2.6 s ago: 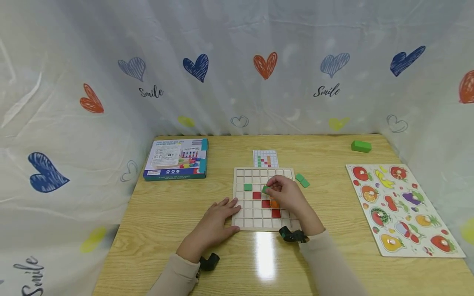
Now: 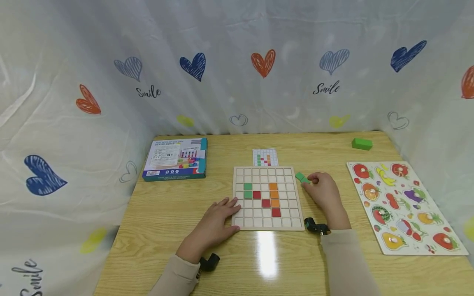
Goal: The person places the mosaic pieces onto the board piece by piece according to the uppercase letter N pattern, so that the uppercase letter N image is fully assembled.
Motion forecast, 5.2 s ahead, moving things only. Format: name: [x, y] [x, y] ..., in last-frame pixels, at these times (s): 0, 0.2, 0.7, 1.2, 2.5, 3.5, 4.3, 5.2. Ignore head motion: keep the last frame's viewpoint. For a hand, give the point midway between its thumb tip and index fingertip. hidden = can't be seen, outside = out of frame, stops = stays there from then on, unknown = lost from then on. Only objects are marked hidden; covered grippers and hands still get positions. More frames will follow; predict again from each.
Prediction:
green square mosaic tile: [305, 181] [305, 181] [305, 180] [304, 180] [248, 203] stops
right hand: [304, 181] [304, 182] [303, 181] [302, 178] [246, 203] [247, 203] [300, 174] [302, 176]

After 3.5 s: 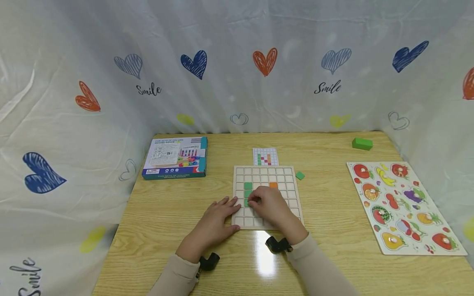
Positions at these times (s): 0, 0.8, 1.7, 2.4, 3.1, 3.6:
green square mosaic tile: [300, 175] [299, 175] [303, 175] [259, 195] [248, 209] [248, 212]
right hand: [248, 202] [300, 173] [302, 176] [259, 194] [246, 209] [247, 211]

